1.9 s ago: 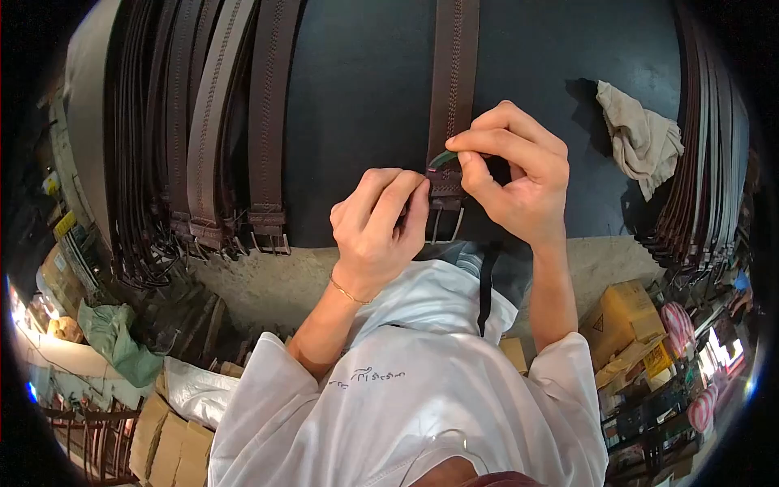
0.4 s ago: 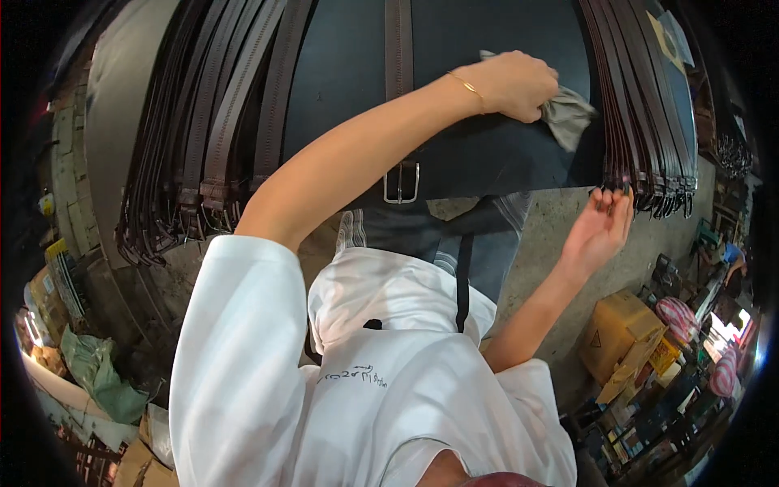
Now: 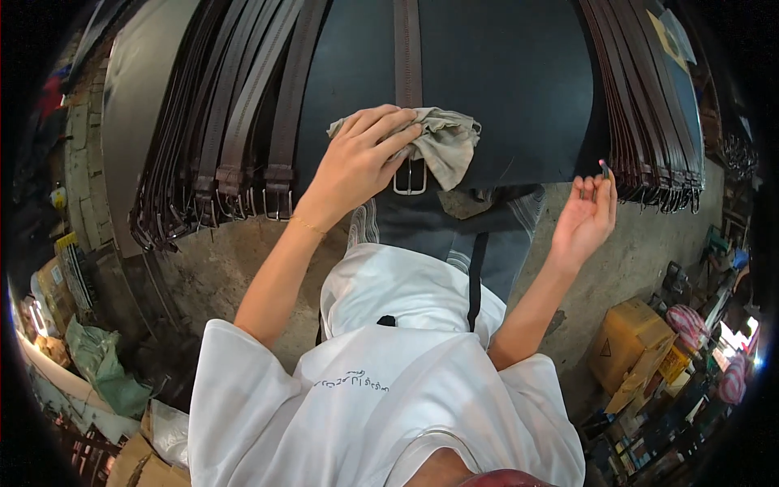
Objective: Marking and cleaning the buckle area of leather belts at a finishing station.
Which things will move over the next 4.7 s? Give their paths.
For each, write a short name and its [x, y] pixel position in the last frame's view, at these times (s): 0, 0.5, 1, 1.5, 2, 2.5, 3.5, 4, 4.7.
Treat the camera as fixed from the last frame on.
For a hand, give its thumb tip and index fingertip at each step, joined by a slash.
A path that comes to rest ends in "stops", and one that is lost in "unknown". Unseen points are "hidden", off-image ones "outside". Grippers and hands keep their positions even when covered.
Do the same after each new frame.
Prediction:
brown leather belt with metal buckle: [408, 73] [408, 73] [408, 73] [407, 84] [407, 90] [407, 81] [409, 96] stops
beige cloth rag: [436, 138] [428, 112] [348, 95] [339, 110] stops
curved green stick with glowing tip: [605, 170] [577, 147] [581, 150] [553, 128] [479, 113] [505, 110] [432, 130] [434, 128] [487, 98]
left hand: [404, 150]/[418, 130] [427, 134]/[406, 118] [339, 118]/[327, 83] [428, 154]/[431, 145] [410, 169]/[407, 152] [409, 152]/[431, 144] [402, 180]/[429, 153] [403, 178]/[422, 157] [409, 173]/[426, 148]
right hand: [608, 184]/[606, 169] [586, 162]/[581, 144] [590, 164]/[590, 150] [561, 142]/[560, 127] [497, 117]/[491, 106] [521, 117]/[515, 104] [448, 126]/[439, 115] [450, 123]/[442, 113] [500, 97]/[492, 87]

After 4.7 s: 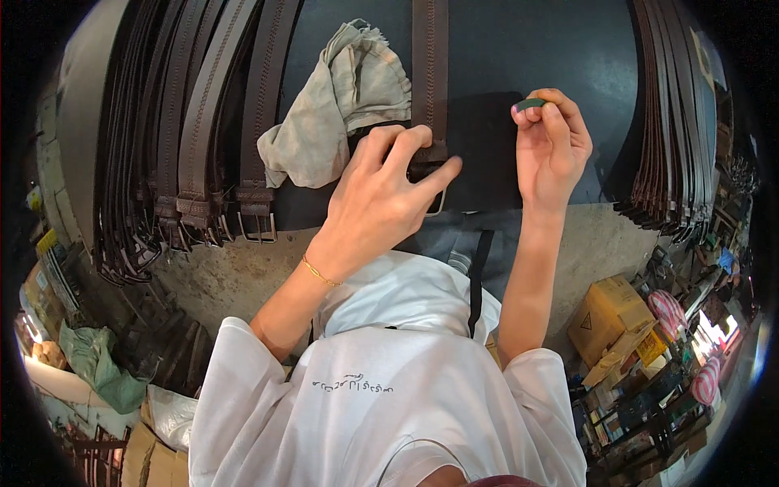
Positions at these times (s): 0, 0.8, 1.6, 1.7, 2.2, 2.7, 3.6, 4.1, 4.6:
curved green stick with glowing tip: [531, 103] [534, 88] [492, 95] [464, 119] [429, 152] [424, 154] [508, 136] [454, 158] [449, 158]
left hand: [420, 180]/[446, 155] [442, 159]/[453, 145] [413, 177]/[407, 176] [413, 178]/[408, 178] [422, 186]/[417, 187] [422, 187]/[416, 188] [432, 172]/[447, 167] [438, 184]/[446, 180] [440, 184]/[446, 181]
right hand: [548, 106]/[541, 92] [555, 94]/[547, 78] [514, 97]/[508, 87] [486, 118]/[481, 109] [451, 151]/[448, 138] [443, 153]/[442, 144] [530, 142]/[532, 130] [472, 157]/[472, 148] [468, 159]/[468, 150]

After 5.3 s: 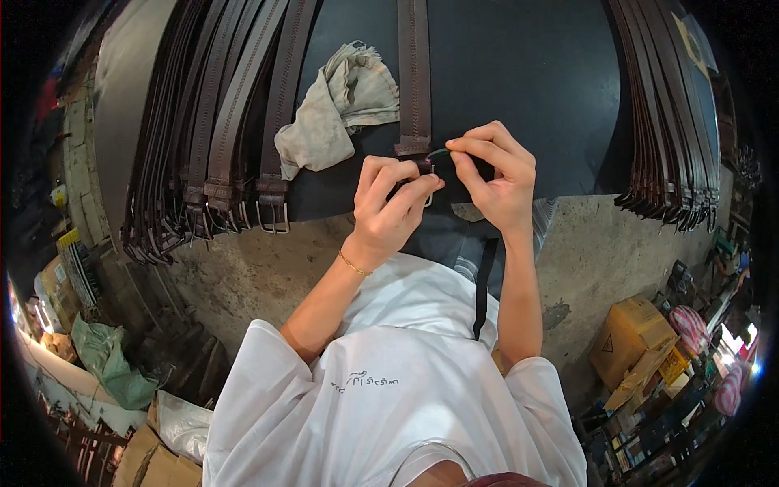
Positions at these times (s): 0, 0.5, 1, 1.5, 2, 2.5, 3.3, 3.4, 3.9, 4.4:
brown leather belt with metal buckle: [415, 85] [439, 156] [439, 156] [439, 156] [439, 156] [439, 156] [439, 156] [439, 156] [383, 67] [384, 27]
beige cloth rag: [336, 110] [348, 99] [434, 131] [297, 94] [357, 65] [193, 119] [459, 173] [314, 120] [278, 118] [278, 118]
curved green stick with glowing tip: [438, 152] [472, 127] [524, 112] [530, 122] [594, 207] [560, 174] [638, 292] [636, 270] [622, 224] [618, 229]
left hand: [438, 183]/[437, 179] [341, 128]/[326, 109] [406, 154]/[403, 132] [267, 121]/[240, 106] [335, 75]/[329, 80] [199, 133]/[173, 125] [422, 151]/[432, 143] [264, 89]/[263, 91] [408, 138]/[401, 108] [400, 127]/[372, 95]
right hand: [458, 152]/[453, 142] [489, 131]/[486, 119] [542, 122]/[535, 104] [531, 139]/[522, 125] [589, 220]/[590, 212] [561, 187]/[564, 203] [626, 306]/[630, 293] [624, 287]/[629, 270] [612, 246]/[613, 228] [606, 256]/[610, 238]

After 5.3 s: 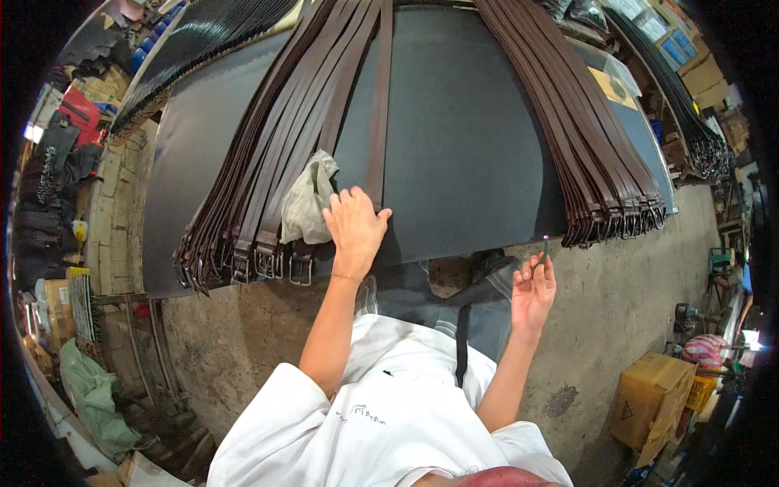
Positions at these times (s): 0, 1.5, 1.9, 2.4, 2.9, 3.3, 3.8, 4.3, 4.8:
brown leather belt with metal buckle: [379, 128] [438, 158] [436, 178] [436, 181] [437, 172] stops
curved green stick with glowing tip: [547, 250] [419, 177] [429, 221] [427, 224] [479, 186] [451, 212] [449, 217] [464, 207] [478, 193]
left hand: [381, 210]/[361, 200] [424, 236]/[426, 228] [425, 249]/[426, 242] [426, 249]/[427, 243] [440, 223]/[436, 209] [432, 236]/[438, 223] unknown
right hand: [542, 268]/[543, 254] [436, 178]/[429, 171] [442, 214]/[436, 210] [442, 216]/[435, 214] [487, 185]/[482, 178] [464, 208]/[460, 201] [461, 215]/[456, 208] [474, 204]/[470, 197] [488, 191]/[485, 183]

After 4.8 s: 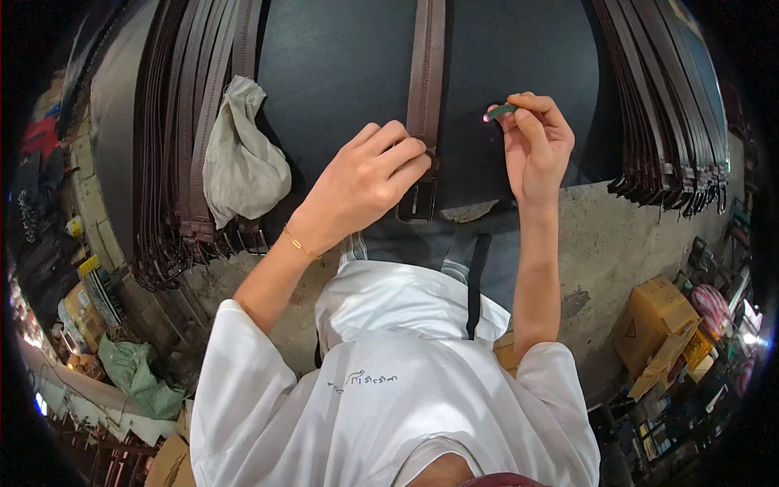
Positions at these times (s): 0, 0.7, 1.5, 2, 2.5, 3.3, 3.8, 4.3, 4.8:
brown leather belt with metal buckle: [425, 85] [429, 86] [427, 83] [426, 84] [428, 87] [428, 105] [426, 109] stops
curved green stick with glowing tip: [500, 111] [499, 106] [426, 143] [431, 152] [446, 147] [456, 182] [454, 180] [449, 183] [466, 167]
left hand: [404, 175]/[418, 160] [419, 188]/[429, 180] [418, 189]/[422, 182] [426, 191]/[426, 186] [427, 196]/[427, 193] [436, 209]/[433, 211] [423, 210]/[415, 210] [419, 206]/[414, 210] [415, 211]/[402, 208]
right hand: [517, 109]/[513, 97] [518, 106]/[512, 93] [448, 132]/[436, 126] [448, 144]/[440, 136] [464, 142]/[455, 135] [475, 178]/[468, 170] [474, 176]/[468, 166] [468, 181]/[461, 171] [482, 169]/[475, 159]

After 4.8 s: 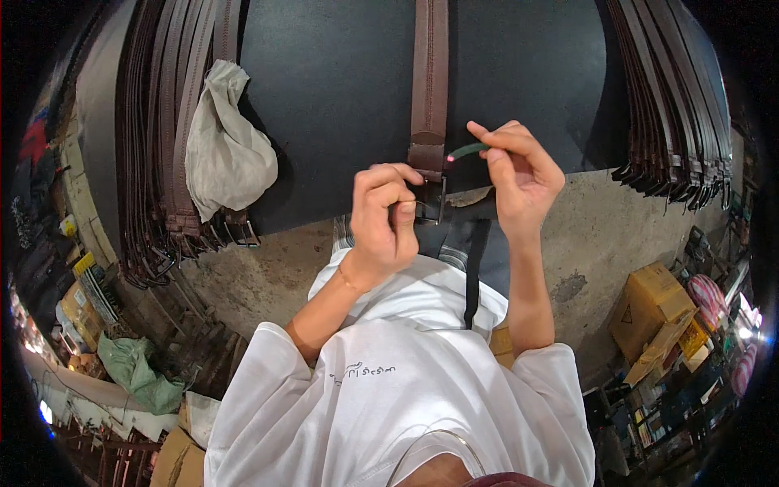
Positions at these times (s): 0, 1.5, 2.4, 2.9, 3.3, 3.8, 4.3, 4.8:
brown leather belt with metal buckle: [430, 91] [519, 111] stops
beige cloth rag: [228, 147] [450, 79] [456, 69] [542, 71] [552, 219] [442, 113] [424, 83] [347, 87]
curved green stick with glowing tip: [467, 150] [585, 146] [579, 148] [606, 184] [635, 274] [622, 224] [597, 215] [582, 211]
left hand: [413, 197]/[399, 194] [473, 122]/[458, 93] [439, 95]/[452, 72] [536, 121]/[547, 94] [530, 190]/[542, 183] [440, 143]/[441, 128] [439, 108]/[424, 91] [339, 109]/[302, 82]
right hand: [484, 152]/[478, 141] [580, 164]/[576, 158] [571, 164]/[579, 158] [601, 191]/[606, 187] [622, 277]/[626, 271] [609, 235]/[615, 226] [590, 229]/[594, 214] [578, 224]/[576, 210]

